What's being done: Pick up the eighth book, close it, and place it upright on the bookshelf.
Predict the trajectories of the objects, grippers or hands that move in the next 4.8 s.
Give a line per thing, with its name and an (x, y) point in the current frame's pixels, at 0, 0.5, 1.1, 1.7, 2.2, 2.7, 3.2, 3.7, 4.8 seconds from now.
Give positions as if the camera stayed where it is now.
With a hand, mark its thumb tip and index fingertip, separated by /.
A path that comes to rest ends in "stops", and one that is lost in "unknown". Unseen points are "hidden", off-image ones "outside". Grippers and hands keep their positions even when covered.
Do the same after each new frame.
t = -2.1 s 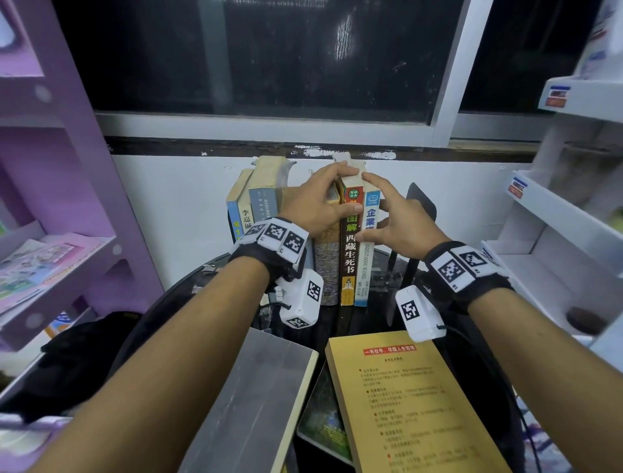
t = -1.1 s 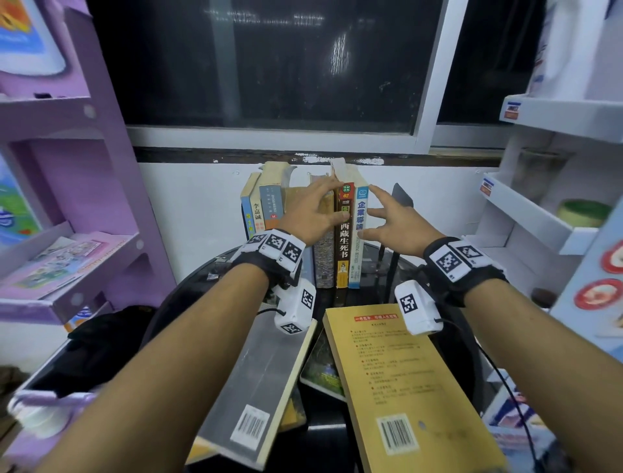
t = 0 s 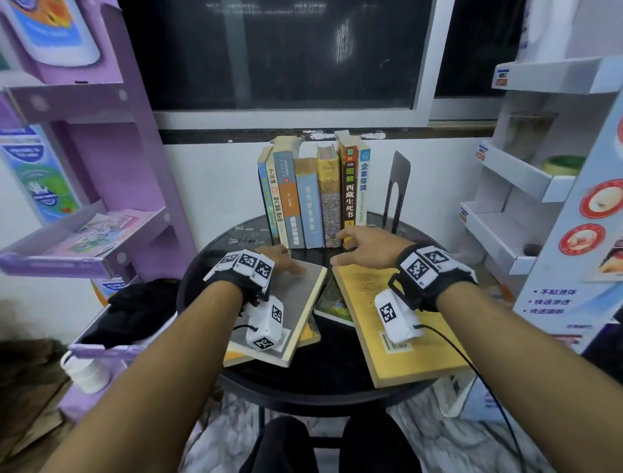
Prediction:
gray paperback book: (287, 307) (277, 314) (278, 306) (287, 253) (348, 214) (392, 214) (417, 203) (396, 192) (377, 191)
left hand: (306, 271)/(285, 255) (290, 289)/(259, 251) (287, 270)/(267, 237) (296, 223)/(272, 184) (353, 180)/(336, 154) (396, 176)/(373, 157) (377, 158)/(372, 135) (371, 166)/(368, 142) (367, 164)/(364, 143)
right hand: (330, 260)/(338, 236) (298, 285)/(311, 258) (301, 292)/(316, 271) (311, 239)/(323, 206) (365, 183)/(368, 153) (404, 170)/(397, 139) (426, 159)/(422, 130) (404, 154)/(402, 129) (370, 158)/(373, 137)

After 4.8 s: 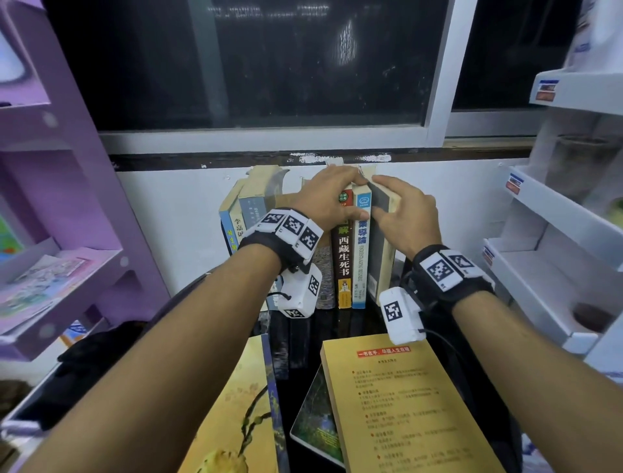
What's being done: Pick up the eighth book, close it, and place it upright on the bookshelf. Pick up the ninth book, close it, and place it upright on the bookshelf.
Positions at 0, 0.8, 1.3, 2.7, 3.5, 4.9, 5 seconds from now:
gray paperback book: (381, 246) (371, 260) (362, 254) (387, 294) stops
large yellow book with red banner: (404, 414) (404, 414) (404, 414) (404, 414) (411, 412) (403, 355) (398, 342)
left hand: (367, 211)/(363, 180) (367, 210)/(361, 181) (365, 210)/(361, 181) (366, 214)/(362, 182) (367, 343)/(336, 312) (357, 340)/(328, 289) (356, 321)/(321, 269)
right hand: (371, 204)/(375, 174) (371, 269)/(368, 195) (364, 259)/(364, 194) (376, 249)/(385, 201) (398, 351)/(418, 315) (399, 345)/(417, 273) (396, 334)/(418, 257)

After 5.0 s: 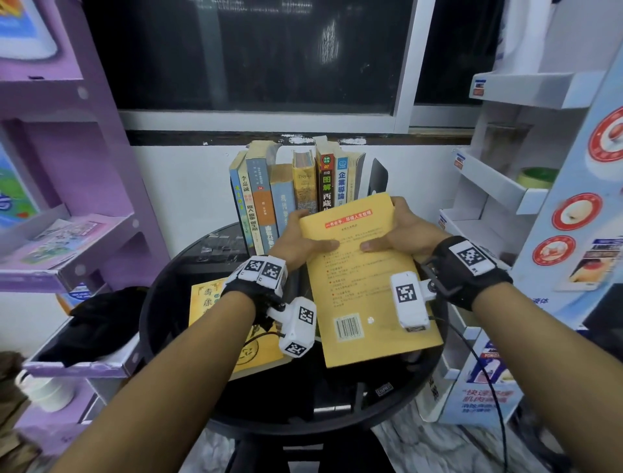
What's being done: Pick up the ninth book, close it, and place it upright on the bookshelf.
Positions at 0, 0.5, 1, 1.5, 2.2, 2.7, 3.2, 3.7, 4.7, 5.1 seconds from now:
large yellow book with red banner: (368, 278) (351, 255) (370, 256) (389, 233) (393, 198) (371, 191) (359, 191) (355, 192) stops
left hand: (335, 246)/(309, 214) (331, 207)/(315, 198) (363, 197)/(357, 187) (356, 161)/(355, 145) (355, 183)/(356, 167) (351, 181)/(351, 165) (351, 179)/(348, 163) stops
right hand: (362, 249)/(380, 202) (367, 213)/(382, 181) (390, 196)/(387, 167) (396, 175)/(398, 143) (402, 151)/(408, 121) (372, 160)/(381, 135) (357, 162)/(364, 141) (351, 193)/(355, 143) (349, 220)/(351, 175) (349, 220)/(350, 179)

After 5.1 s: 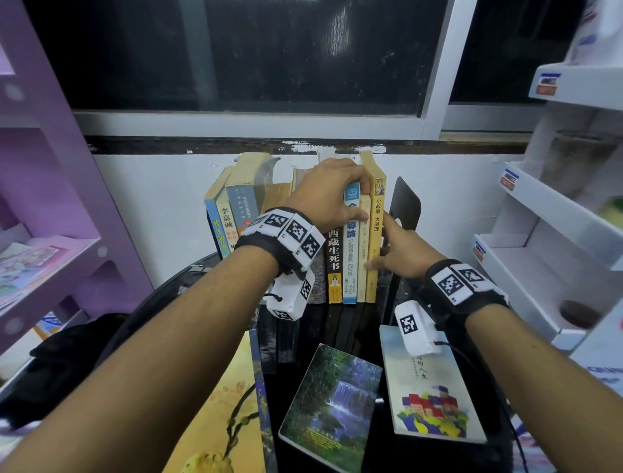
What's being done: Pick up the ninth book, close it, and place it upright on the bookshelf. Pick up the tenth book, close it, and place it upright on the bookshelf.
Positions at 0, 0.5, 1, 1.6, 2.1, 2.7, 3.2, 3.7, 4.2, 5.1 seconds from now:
small pale blue book with colorful houses: (431, 384) (431, 384) (431, 384) (424, 381) (418, 383) (418, 362) (421, 329) (422, 290) (401, 275) (387, 272)
left hand: (371, 212)/(367, 188) (368, 213)/(371, 184) (384, 272)/(386, 244) (422, 396)/(389, 327) (419, 411)/(392, 333) (414, 350)/(392, 306) (413, 297)/(398, 265) (400, 181)/(408, 156) (391, 195)/(391, 163) (384, 203)/(381, 166)
right hand: (367, 262)/(369, 206) (371, 266)/(375, 228) (407, 331)/(414, 300) (429, 391)/(444, 344) (428, 394)/(446, 366) (439, 359)/(458, 321) (446, 313)/(438, 278) (446, 273)/(438, 242) (410, 262)/(407, 231) (379, 284)/(383, 217)

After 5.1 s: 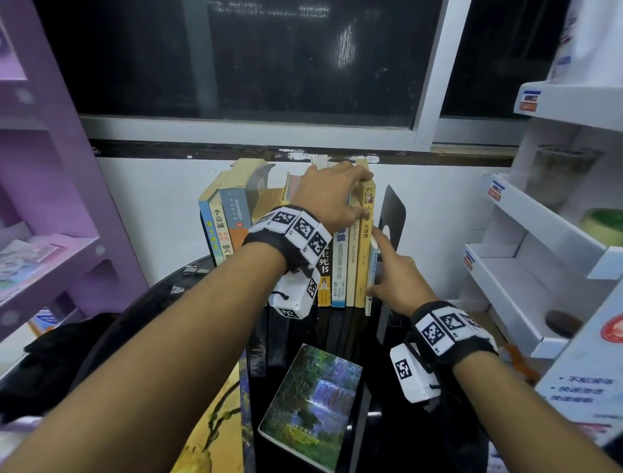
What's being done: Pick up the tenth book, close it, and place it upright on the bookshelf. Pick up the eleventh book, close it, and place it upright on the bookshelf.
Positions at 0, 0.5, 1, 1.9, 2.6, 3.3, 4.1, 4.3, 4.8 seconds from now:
small green book with waterfall cover: (311, 406) (311, 406) (311, 406) (311, 406) (311, 406) (316, 403) (314, 401) (313, 395) (319, 342)
left hand: (369, 209)/(368, 174) (370, 210)/(367, 175) (371, 211)/(367, 177) (364, 211)/(367, 173) (334, 287)/(334, 235) (309, 443)/(311, 354) (306, 449)/(314, 346) (312, 419)/(313, 337) (298, 341)/(299, 308)
right hand: (365, 288)/(370, 223) (366, 286)/(367, 225) (364, 280)/(364, 222) (362, 287)/(372, 220) (344, 325)/(353, 273) (312, 408)/(335, 355) (315, 425)/(327, 363) (320, 421)/(324, 361) (330, 345)/(338, 305)

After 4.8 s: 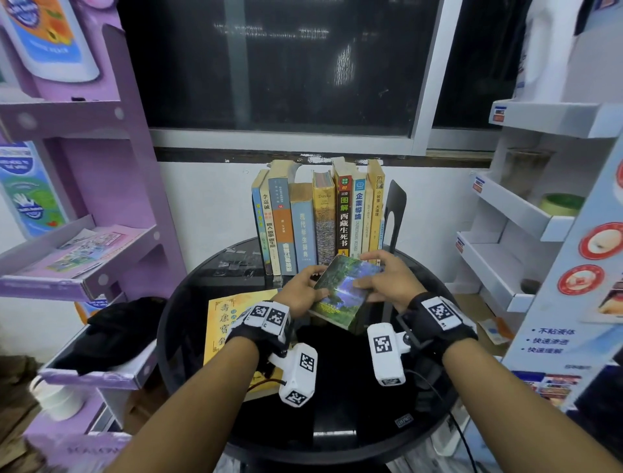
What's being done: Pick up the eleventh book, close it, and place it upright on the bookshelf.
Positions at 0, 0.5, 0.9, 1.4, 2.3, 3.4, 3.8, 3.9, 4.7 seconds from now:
small green book with waterfall cover: (344, 290) (343, 277) (347, 275) (382, 279) (402, 243) (386, 245) (385, 248) stops
left hand: (328, 289)/(327, 268) (322, 279)/(332, 253) (331, 274)/(340, 252) (364, 221)/(367, 197) (388, 206)/(389, 171) (379, 203)/(372, 170) stops
right hand: (353, 288)/(357, 262) (350, 264)/(349, 239) (354, 266)/(351, 228) (392, 268)/(387, 239) (404, 236)/(401, 212) (379, 244)/(380, 213) (379, 257)/(377, 216) stops

